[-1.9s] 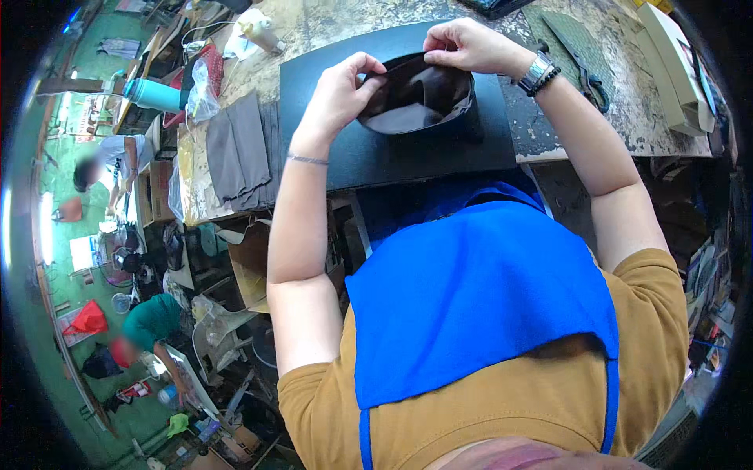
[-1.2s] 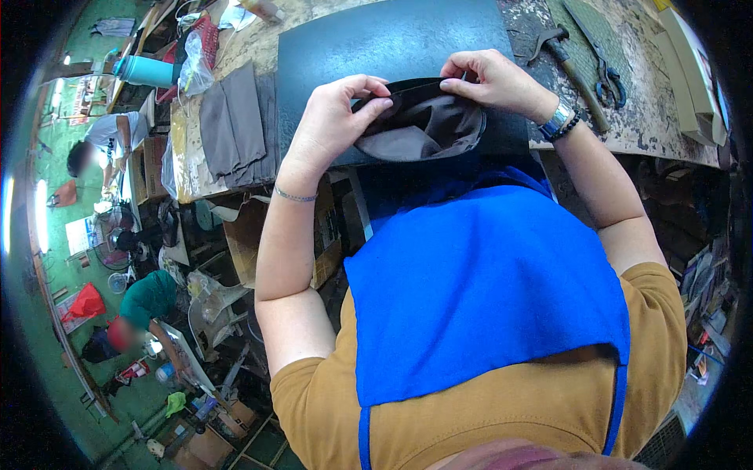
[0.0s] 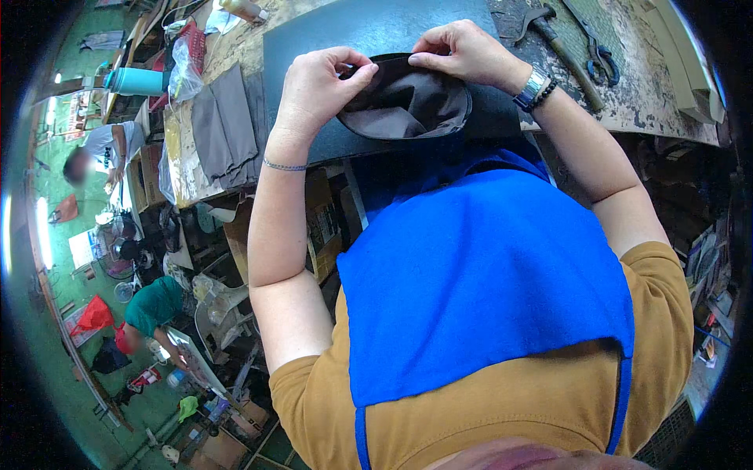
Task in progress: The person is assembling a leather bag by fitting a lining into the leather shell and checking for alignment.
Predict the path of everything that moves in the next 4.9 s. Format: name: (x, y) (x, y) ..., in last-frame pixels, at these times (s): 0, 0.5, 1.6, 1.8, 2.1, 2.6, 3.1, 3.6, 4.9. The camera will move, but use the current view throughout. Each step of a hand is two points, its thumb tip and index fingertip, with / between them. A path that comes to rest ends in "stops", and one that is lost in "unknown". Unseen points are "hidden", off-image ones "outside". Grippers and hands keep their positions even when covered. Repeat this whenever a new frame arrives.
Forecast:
black woven leather pouch with brown lining: (405, 100) (407, 107) (408, 115) (408, 119) (408, 116) (409, 124) (372, 92) (366, 92) (386, 91)
left hand: (371, 68)/(362, 64) (373, 73)/(362, 68) (375, 80)/(366, 73) (376, 84)/(365, 76) (370, 84)/(358, 75) (374, 78)/(369, 72) (329, 54)/(325, 54) (395, 133)/(382, 120) (284, 123)/(329, 70)
right hand: (415, 62)/(414, 54) (404, 61)/(404, 53) (391, 65)/(386, 58) (393, 73)/(388, 65) (390, 69)/(387, 60) (384, 72)/(379, 61) (430, 86)/(410, 67) (430, 107)/(417, 96) (453, 115)/(447, 105)

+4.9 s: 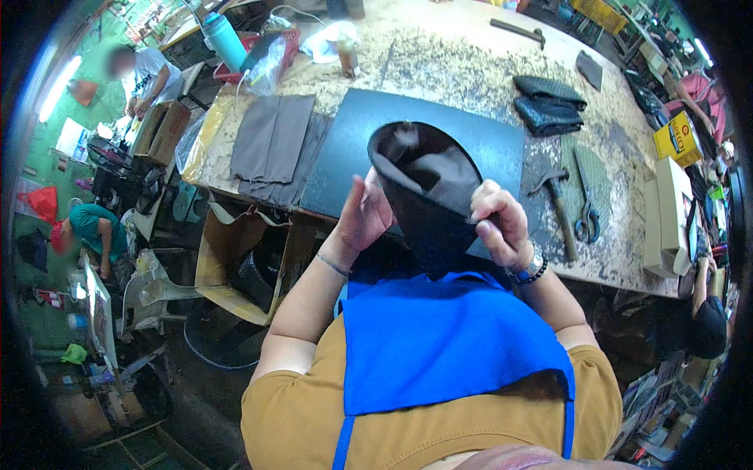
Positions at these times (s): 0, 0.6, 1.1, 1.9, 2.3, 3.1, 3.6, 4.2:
black woven leather pouch with brown lining: (428, 188) (429, 154) (423, 156) (408, 158) (409, 160) (325, 200) (270, 270) (270, 270)
black woven leather zip pouch, unlined: (549, 90) (549, 90) (549, 90) (549, 90) (549, 90) (549, 90) (549, 90) (467, 115)
left hand: (348, 169)/(390, 148) (405, 177)/(401, 165) (398, 179)/(396, 169) (422, 198)/(430, 171) (415, 190)/(421, 170) (241, 192)/(251, 182) (248, 288)/(257, 289) (319, 205)/(314, 184)
right hand: (476, 226)/(476, 217) (461, 169)/(460, 151) (477, 165)/(476, 149) (436, 194)/(428, 192) (440, 197)/(443, 189) (491, 125)/(500, 116) (505, 89)/(522, 78) (469, 158)/(471, 158)

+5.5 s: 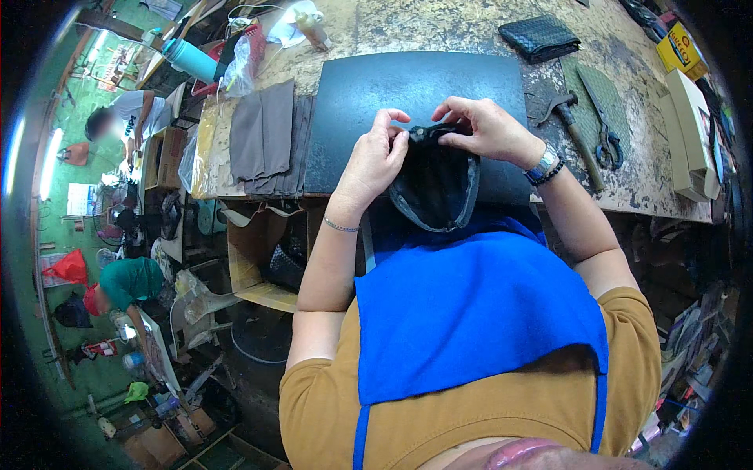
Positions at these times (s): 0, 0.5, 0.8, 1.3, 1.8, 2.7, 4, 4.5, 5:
black woven leather zip pouch, unlined: (434, 179) (432, 180) (429, 179) (434, 183) (433, 180) (432, 178) (423, 181) (406, 140) (403, 144)
left hand: (405, 134)/(404, 122) (420, 140)/(420, 134) (414, 137)/(415, 133) (417, 149)/(422, 136) (417, 146)/(420, 139) (426, 145)/(416, 131) (403, 120)/(399, 87) (381, 128)/(384, 93) (415, 183)/(413, 169)
right hand: (447, 132)/(440, 121) (442, 137)/(440, 127) (440, 139)/(442, 127) (446, 139)/(442, 130) (449, 139)/(443, 134) (454, 140)/(438, 134) (418, 142)/(417, 118) (449, 189)/(443, 172) (440, 174)/(437, 165)

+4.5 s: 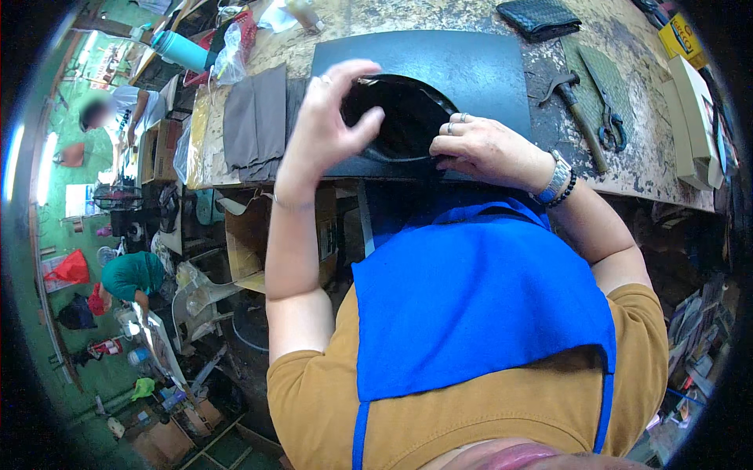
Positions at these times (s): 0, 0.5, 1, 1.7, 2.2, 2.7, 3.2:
black woven leather zip pouch, unlined: (400, 120) (398, 124) (405, 128) (413, 115) (439, 98) (443, 94) (447, 94)
left hand: (374, 108)/(375, 72) (411, 164)/(408, 150) (412, 167)/(413, 148) (417, 163)/(412, 142) (275, 128)/(262, 128) (300, 128)/(277, 118) (414, 133)/(418, 115)
right hand: (447, 170)/(440, 152) (437, 154)/(434, 145) (438, 166)/(433, 151) (447, 158)/(447, 146) (489, 140)/(483, 106) (499, 83)/(495, 88) (526, 102)/(530, 66)

